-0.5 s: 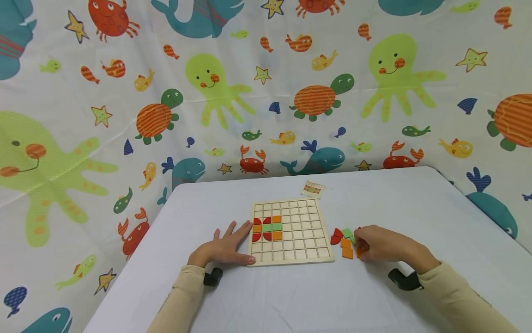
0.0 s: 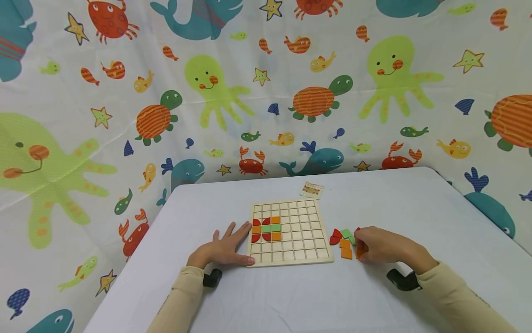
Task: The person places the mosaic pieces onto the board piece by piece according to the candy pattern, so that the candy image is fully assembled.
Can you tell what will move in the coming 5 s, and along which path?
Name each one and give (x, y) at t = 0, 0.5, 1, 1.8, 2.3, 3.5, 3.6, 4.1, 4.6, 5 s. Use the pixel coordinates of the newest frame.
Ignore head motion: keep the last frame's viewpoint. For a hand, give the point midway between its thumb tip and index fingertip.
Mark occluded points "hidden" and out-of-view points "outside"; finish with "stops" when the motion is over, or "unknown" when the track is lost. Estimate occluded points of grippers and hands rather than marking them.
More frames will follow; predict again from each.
orange square tile: (361, 251) (361, 251) (361, 247) (350, 243) (333, 234) (282, 206) (283, 205) (283, 209) (283, 212) (284, 215)
right hand: (355, 258) (354, 257) (353, 258) (342, 246) (327, 233) (278, 205) (278, 205) (280, 209) (280, 212) (282, 214)

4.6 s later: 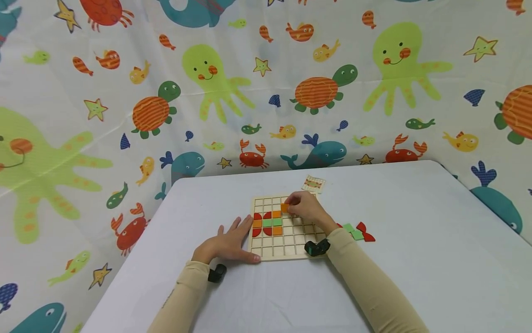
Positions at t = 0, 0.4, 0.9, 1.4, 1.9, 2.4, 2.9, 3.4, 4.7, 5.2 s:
right hand: (282, 208) (283, 210) (283, 211) (282, 212) (282, 213) (282, 213) (282, 213) (282, 214) (335, 218) (340, 226)

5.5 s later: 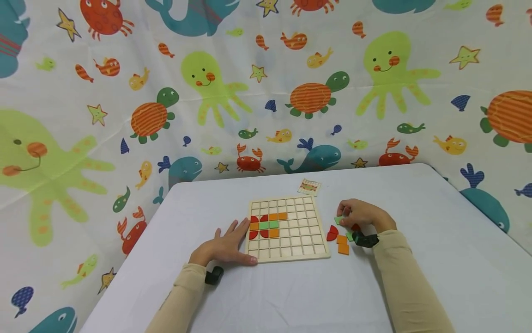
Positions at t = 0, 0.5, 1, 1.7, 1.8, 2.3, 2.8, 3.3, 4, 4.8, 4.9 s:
green square tile: (339, 220) (342, 216) (340, 208) (332, 200) (331, 199) (322, 199) (313, 200) (305, 199) (297, 203) (285, 217) (284, 218)
right hand: (336, 223) (339, 217) (335, 207) (327, 198) (325, 198) (317, 197) (309, 198) (303, 197) (295, 201) (283, 215) (282, 216)

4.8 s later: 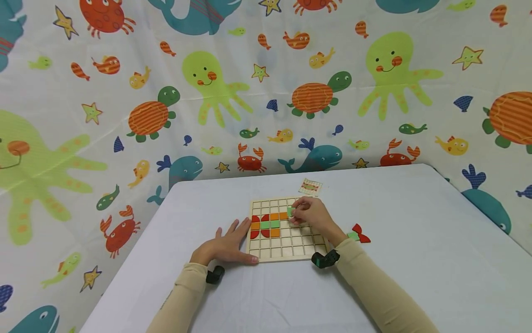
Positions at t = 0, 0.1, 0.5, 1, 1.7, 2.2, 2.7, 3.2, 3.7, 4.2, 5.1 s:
green square tile: (290, 212) (289, 213) (287, 217) (286, 220) stops
right hand: (288, 210) (287, 211) (284, 216) (283, 219) (281, 222) (281, 222) (281, 222) (282, 222) (282, 222) (291, 210) (313, 204)

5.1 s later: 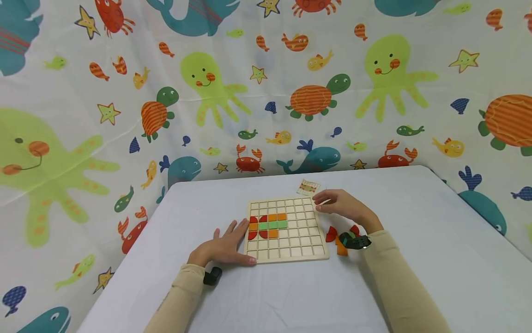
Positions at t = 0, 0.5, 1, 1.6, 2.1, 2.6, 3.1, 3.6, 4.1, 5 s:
orange square tile: (338, 242) (338, 242) (338, 242) (339, 241) (340, 238) (335, 229) (327, 227) (318, 228) (309, 228) (289, 212)
right hand: (311, 205) (319, 219) (334, 237) (334, 243) (334, 240) (324, 230) (319, 227) (310, 226) (302, 227) (286, 209)

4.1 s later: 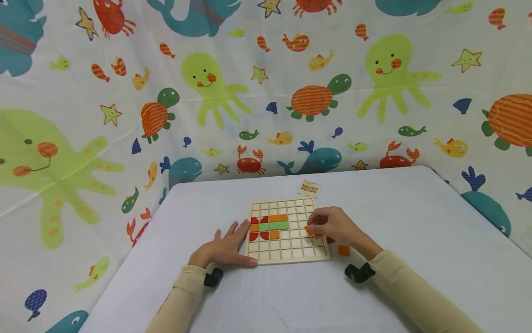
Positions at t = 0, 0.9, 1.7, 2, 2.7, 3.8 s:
orange square tile: (310, 229) (290, 213) (285, 219) (285, 222) (285, 230) (284, 234)
right hand: (303, 229) (287, 210) (282, 218) (282, 221) (283, 229) (281, 233)

